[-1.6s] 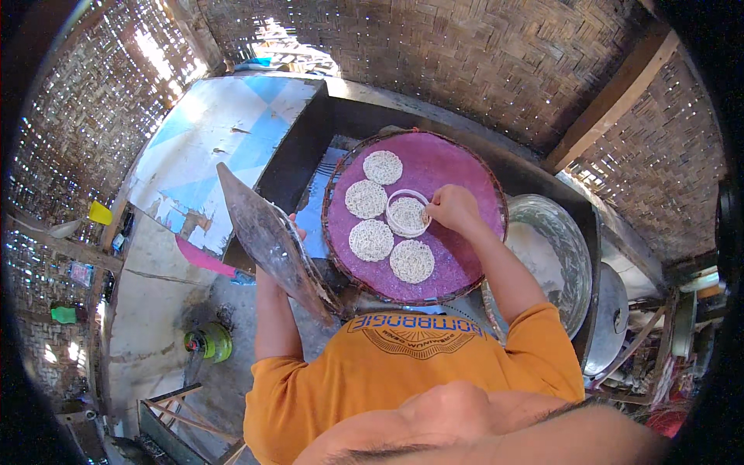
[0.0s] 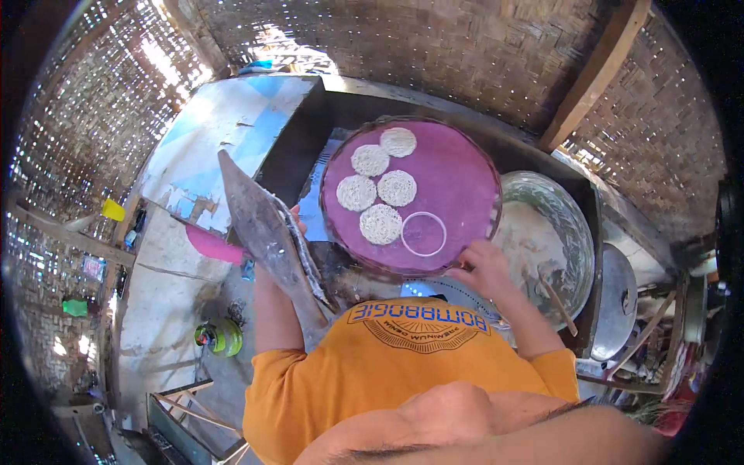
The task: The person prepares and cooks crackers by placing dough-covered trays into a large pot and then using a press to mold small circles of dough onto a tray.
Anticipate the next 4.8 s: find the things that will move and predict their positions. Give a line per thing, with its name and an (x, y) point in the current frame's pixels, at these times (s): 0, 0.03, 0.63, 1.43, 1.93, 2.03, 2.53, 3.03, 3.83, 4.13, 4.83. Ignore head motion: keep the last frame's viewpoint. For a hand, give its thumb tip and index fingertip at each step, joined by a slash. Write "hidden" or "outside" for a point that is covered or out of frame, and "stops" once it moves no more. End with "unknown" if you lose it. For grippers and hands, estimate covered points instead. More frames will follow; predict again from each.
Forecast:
wooden dough press: (273, 238) (272, 237) (265, 258) (342, 211) (396, 234) (405, 235) (384, 234) (384, 223) (479, 210) (542, 274) (562, 254)
white plastic ring mold: (423, 234) (423, 234) (395, 243) (403, 236) stops
left hand: (256, 218)/(290, 205) (258, 218)/(291, 206) (259, 237)/(281, 234) (340, 230)/(329, 211) (306, 153)/(344, 148) (313, 158)/(349, 153) (299, 162)/(329, 161) (320, 155)/(361, 158) (448, 242)/(444, 221) (518, 276)/(514, 265) (577, 259)/(584, 240)
right hand: (455, 273)/(467, 262) (445, 277)/(458, 267) (391, 270)/(398, 215) (391, 257)/(377, 251) (445, 237)/(429, 261) (447, 235)/(437, 261) (424, 242)/(425, 268) (431, 247)/(428, 260) (502, 259)/(486, 269) (551, 269)/(566, 251) (639, 284)/(642, 280)

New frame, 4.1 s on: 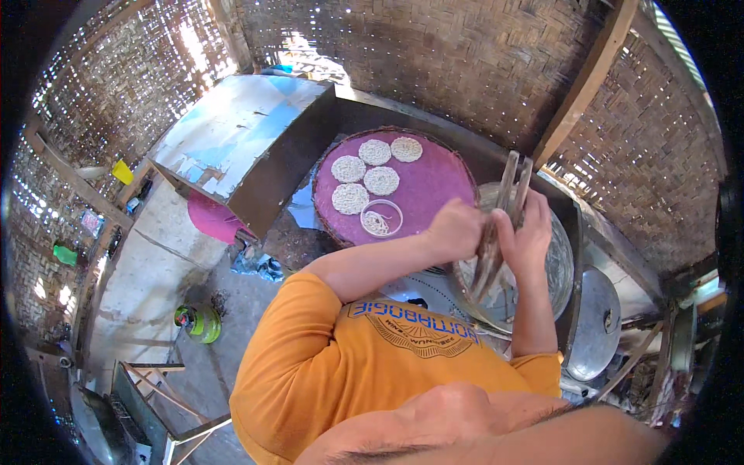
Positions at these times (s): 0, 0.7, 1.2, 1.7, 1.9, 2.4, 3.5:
wooden dough press: (500, 227) (524, 219) (479, 162) (479, 162) (477, 161) (459, 167) (428, 180)
wooden spatula: (538, 300) (538, 300) (541, 273) (556, 266) (553, 271) (562, 276) (546, 292)
left hand: (480, 234)/(475, 223) (537, 219)/(546, 207) (496, 157)/(493, 152) (496, 167)/(488, 160) (493, 167)/(484, 159) (481, 176)/(467, 162) (451, 197)/(440, 180)
right hand: (504, 212)/(519, 199) (611, 256)/(615, 253) (548, 287)/(548, 285) (551, 270)/(546, 266) (550, 278)/(544, 274) (563, 281)/(563, 280) (550, 297)/(548, 295)

